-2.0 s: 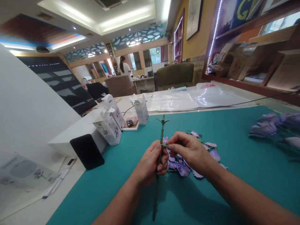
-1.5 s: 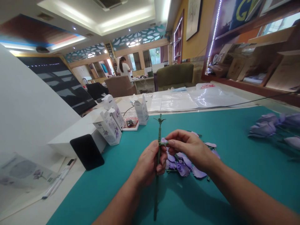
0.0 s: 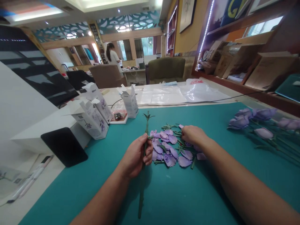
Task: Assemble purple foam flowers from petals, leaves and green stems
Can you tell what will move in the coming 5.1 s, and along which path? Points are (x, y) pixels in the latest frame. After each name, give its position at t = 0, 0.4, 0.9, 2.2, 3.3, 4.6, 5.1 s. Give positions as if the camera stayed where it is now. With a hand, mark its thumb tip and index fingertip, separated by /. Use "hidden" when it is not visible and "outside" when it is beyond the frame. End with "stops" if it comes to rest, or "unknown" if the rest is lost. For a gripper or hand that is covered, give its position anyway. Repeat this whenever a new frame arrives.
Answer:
small green connector piece: hidden (175, 133) (156, 135) (152, 140) (151, 138) (154, 139) (153, 140)
right hand: (187, 137)/(184, 138) (178, 134)/(177, 135) (157, 134)/(159, 136) (157, 137)/(157, 141) (153, 137)/(152, 141) (156, 135)/(157, 138) (155, 140)/(155, 142)

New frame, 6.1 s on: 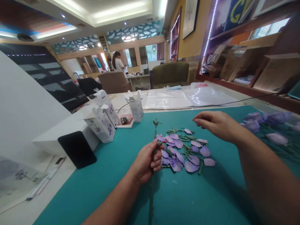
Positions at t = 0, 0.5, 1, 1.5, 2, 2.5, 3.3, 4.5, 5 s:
long green flower stem: (153, 170) (154, 168) (154, 167) (155, 168) (154, 169) (154, 169) (154, 170) (148, 166) (146, 164)
small green connector piece: (159, 143) (160, 143) (160, 144) (160, 145) (160, 146) (159, 145) (160, 146) (152, 140) (149, 138)
left hand: (157, 139)/(164, 148) (161, 144)/(165, 149) (157, 139)/(165, 149) (155, 138)/(166, 149) (155, 138)/(166, 148) (156, 138)/(165, 148) (154, 138)/(165, 148) (146, 133)/(158, 142) (145, 132)/(155, 139)
right hand: (195, 121)/(194, 125) (194, 128)/(195, 132) (189, 139)/(185, 138) (192, 136)/(190, 137) (193, 135)/(192, 137) (190, 137)/(189, 138) (188, 134)/(185, 135) (198, 124)/(193, 124) (203, 133)/(200, 134)

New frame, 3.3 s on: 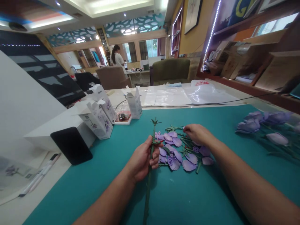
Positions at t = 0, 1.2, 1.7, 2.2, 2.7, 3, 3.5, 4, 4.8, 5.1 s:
long green flower stem: (150, 169) (144, 165) (142, 163) (144, 164) (145, 165) (147, 166) (147, 170) (147, 169) stops
small green connector piece: (157, 144) (149, 138) (146, 136) (148, 137) (150, 138) (152, 140) hidden hidden hidden hidden
small green leaf clip: hidden hidden hidden hidden hidden (199, 137) (167, 137) (160, 139) (159, 139) (159, 141)
left hand: (151, 136)/(162, 146) (143, 131)/(155, 140) (141, 130)/(152, 137) (144, 131)/(154, 139) (146, 132)/(156, 141) (148, 133)/(157, 143) (155, 137)/(159, 146) (156, 138)/(158, 147) stops
right hand: (186, 132)/(183, 133) (197, 122)/(192, 122) (201, 131)/(198, 132) (204, 139)/(199, 137) (202, 134)/(201, 134) (202, 139)/(203, 141) (167, 139)/(168, 136) (160, 139)/(159, 137) (160, 142)/(156, 136) (161, 142)/(155, 137)

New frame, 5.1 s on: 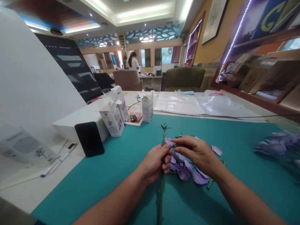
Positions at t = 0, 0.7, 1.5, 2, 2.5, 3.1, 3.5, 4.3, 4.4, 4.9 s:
long green flower stem: (162, 172) (165, 170) (165, 168) (163, 169) (158, 167) (153, 159) (153, 160) (154, 157) (153, 157) (155, 152)
left hand: (172, 143)/(170, 153) (165, 138)/(175, 149) (172, 141)/(175, 150) (170, 141)/(175, 152) (167, 138)/(169, 150) (171, 148)/(173, 145) (168, 148)/(170, 146) (171, 146)/(170, 147) (171, 146)/(169, 147) (171, 146)/(170, 150)
right hand: (175, 147)/(170, 142) (176, 145)/(171, 139) (177, 142)/(172, 143) (175, 146)/(171, 142) (174, 146)/(172, 141) (174, 143)/(176, 148) (171, 145)/(175, 149) (171, 145)/(174, 147) (173, 144)/(173, 147) (214, 146)/(210, 147)

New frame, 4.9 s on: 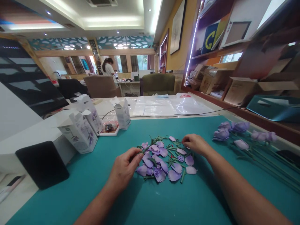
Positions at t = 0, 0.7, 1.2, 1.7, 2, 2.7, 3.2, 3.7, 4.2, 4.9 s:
long green flower stem: (127, 164) (128, 167) (126, 168) (128, 168) (129, 168) (127, 168) (128, 167) (127, 168) stops
right hand: (184, 143)/(181, 145) (187, 148)/(182, 147) (183, 146)/(182, 147) (181, 148)/(181, 150) (181, 146)/(177, 145) (179, 141)/(175, 142) (173, 145)/(167, 145) unknown

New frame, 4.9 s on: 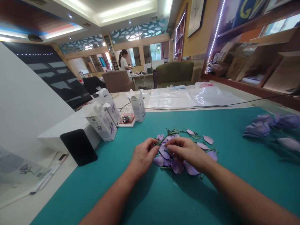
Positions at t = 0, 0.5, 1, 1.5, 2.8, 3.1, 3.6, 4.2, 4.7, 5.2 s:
right hand: (167, 147)/(167, 148) (162, 147)/(165, 147) (184, 138)/(183, 139) (199, 135)/(197, 135) (165, 150)/(171, 153) (164, 147)/(170, 151) (165, 145)/(173, 151) (165, 145)/(170, 149) (165, 144)/(169, 146) (165, 143)/(168, 147)

